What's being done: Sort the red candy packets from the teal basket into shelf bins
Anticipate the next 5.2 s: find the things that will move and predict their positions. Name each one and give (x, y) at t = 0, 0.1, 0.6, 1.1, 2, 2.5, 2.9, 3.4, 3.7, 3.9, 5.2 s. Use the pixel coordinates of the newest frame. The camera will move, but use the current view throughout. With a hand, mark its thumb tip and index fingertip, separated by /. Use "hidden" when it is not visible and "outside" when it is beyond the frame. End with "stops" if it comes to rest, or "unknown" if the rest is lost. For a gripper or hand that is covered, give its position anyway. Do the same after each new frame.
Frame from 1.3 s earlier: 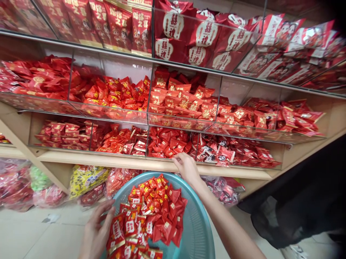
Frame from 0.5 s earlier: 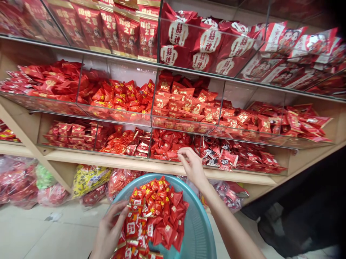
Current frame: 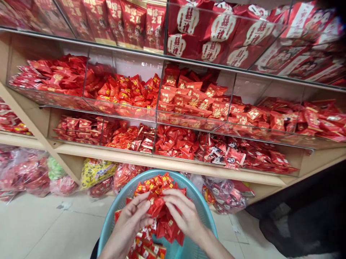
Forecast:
red candy packet with gold emblem: (156, 206) (157, 205) (157, 204) (155, 205) (156, 216) (156, 219) (161, 230) (185, 213) (179, 219) (173, 223) (159, 228)
left hand: (150, 202)/(149, 192) (151, 202)/(146, 190) (154, 208)/(149, 197) (146, 204)/(146, 208) (149, 205)/(149, 206) (148, 201)/(148, 211) (164, 214)/(168, 221) (123, 198)/(123, 195) (125, 200)/(123, 193) (126, 201)/(124, 194) (126, 204)/(126, 200)
right hand: (170, 206)/(163, 200) (169, 205)/(166, 198) (163, 209)/(163, 219) (163, 213)/(163, 223) (165, 214)/(166, 225) (167, 219)/(167, 233) (158, 234)/(161, 210) (185, 215)/(186, 211) (181, 218)/(184, 210) (175, 222)/(178, 216) (165, 231)/(164, 220)

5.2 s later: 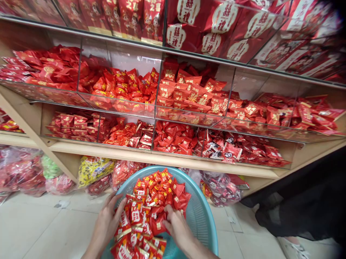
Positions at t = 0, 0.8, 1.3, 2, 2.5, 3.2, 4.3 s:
red candy packet with gold emblem: hidden hidden (186, 147) (157, 198) (157, 204) (163, 217) (173, 193)
left hand: (125, 200)/(125, 196) (125, 200)/(125, 197) (124, 198)/(124, 193) (148, 195)/(147, 196) (144, 202)/(146, 208) (153, 209)/(151, 220) (149, 197)/(150, 204)
right hand: (165, 225)/(164, 214) (182, 138)/(177, 136) (188, 141)/(184, 143) (175, 207)/(171, 197) (163, 213)/(162, 228) (171, 207)/(167, 196) (181, 191)/(182, 195)

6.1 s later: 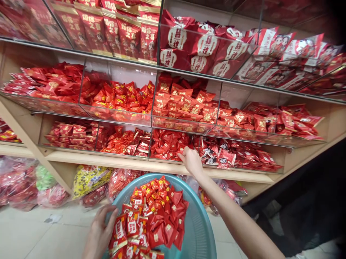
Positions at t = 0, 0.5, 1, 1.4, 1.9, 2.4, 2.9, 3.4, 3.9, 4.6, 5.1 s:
red candy packet with gold emblem: hidden hidden (179, 153) (162, 185) (148, 217) (149, 216) (157, 211) (156, 213) (158, 216) (153, 206) (173, 202)
left hand: (118, 210)/(117, 209) (119, 210)/(119, 210) (119, 209)/(119, 209) (127, 204)/(128, 202) (139, 203)/(140, 208) (142, 202)/(143, 208) (144, 200)/(149, 198) (144, 206)/(153, 207) (151, 215)/(154, 204) (157, 214)/(146, 192) (124, 204)/(120, 195)
right hand: (181, 154)/(184, 155) (180, 151)/(178, 152) (183, 154)/(183, 157) (172, 184)/(174, 188) (160, 210)/(161, 218) (160, 211)/(162, 211) (159, 208)/(157, 201) (162, 220)/(157, 214) (170, 222)/(166, 207) (161, 211)/(164, 218) (181, 198)/(183, 204)

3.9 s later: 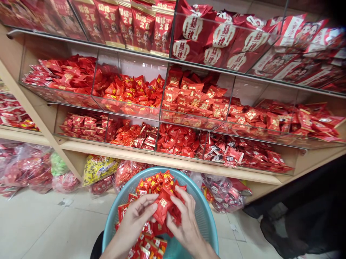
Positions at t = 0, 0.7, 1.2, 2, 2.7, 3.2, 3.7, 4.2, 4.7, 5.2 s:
red candy packet with gold emblem: (163, 205) (158, 196) (178, 194) (173, 216) (171, 218) (170, 221) (181, 216) (177, 217) (175, 215) (176, 214)
left hand: (157, 204)/(160, 194) (163, 204)/(152, 183) (132, 192)/(127, 183) (126, 193)/(123, 185) (127, 193)/(126, 188) (126, 192)/(124, 187) (124, 197)/(121, 192) (125, 199)/(123, 193) stops
right hand: (174, 212)/(171, 197) (166, 201)/(169, 208) (185, 190)/(187, 197) (175, 207)/(180, 213) (174, 211)/(179, 214) (174, 215)/(180, 219) (184, 213)/(190, 217) (178, 213)/(185, 215) (176, 208)/(183, 214) (183, 200)/(191, 211)

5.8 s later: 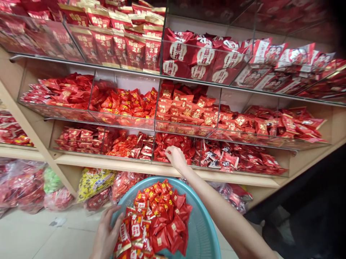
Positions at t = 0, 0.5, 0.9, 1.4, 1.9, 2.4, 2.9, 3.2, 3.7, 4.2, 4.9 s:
red candy packet with gold emblem: hidden (175, 150) (161, 185) (152, 213) (153, 217) (151, 243) (176, 226) (179, 209) (172, 211) stops
left hand: (123, 213)/(122, 208) (124, 214)/(122, 208) (132, 203)/(134, 199) (143, 204)/(144, 209) (143, 206)/(144, 214) (152, 219)/(147, 231) (134, 216)/(135, 223) (123, 218)/(124, 222) (124, 218)/(125, 222) (125, 218)/(126, 222) (129, 220)/(130, 225)
right hand: (166, 153)/(165, 154) (179, 147)/(180, 150) (174, 199)/(165, 192) (165, 229)/(155, 221) (154, 228)/(153, 235) (159, 230)/(155, 228) (180, 221)/(183, 230) (185, 206)/(190, 214) (177, 209)/(183, 218) (182, 165)/(182, 168) (179, 152)/(176, 154)

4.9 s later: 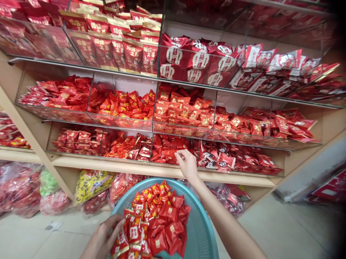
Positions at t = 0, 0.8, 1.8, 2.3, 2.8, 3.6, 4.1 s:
red candy packet with gold emblem: (171, 156) (149, 211) (151, 229) (151, 232) outside (177, 220) (164, 211)
left hand: (126, 222)/(128, 227) (141, 207)/(144, 203) (144, 214)/(145, 219) (143, 212)/(145, 220) (162, 238)/(167, 247) (119, 216)/(120, 211) (122, 217)/(123, 214)
right hand: (177, 153)/(174, 155) (165, 220)/(154, 210) (160, 224)/(160, 235) (161, 230)/(162, 245) outside/(156, 238) (180, 219)/(181, 213) (163, 209)/(165, 202)

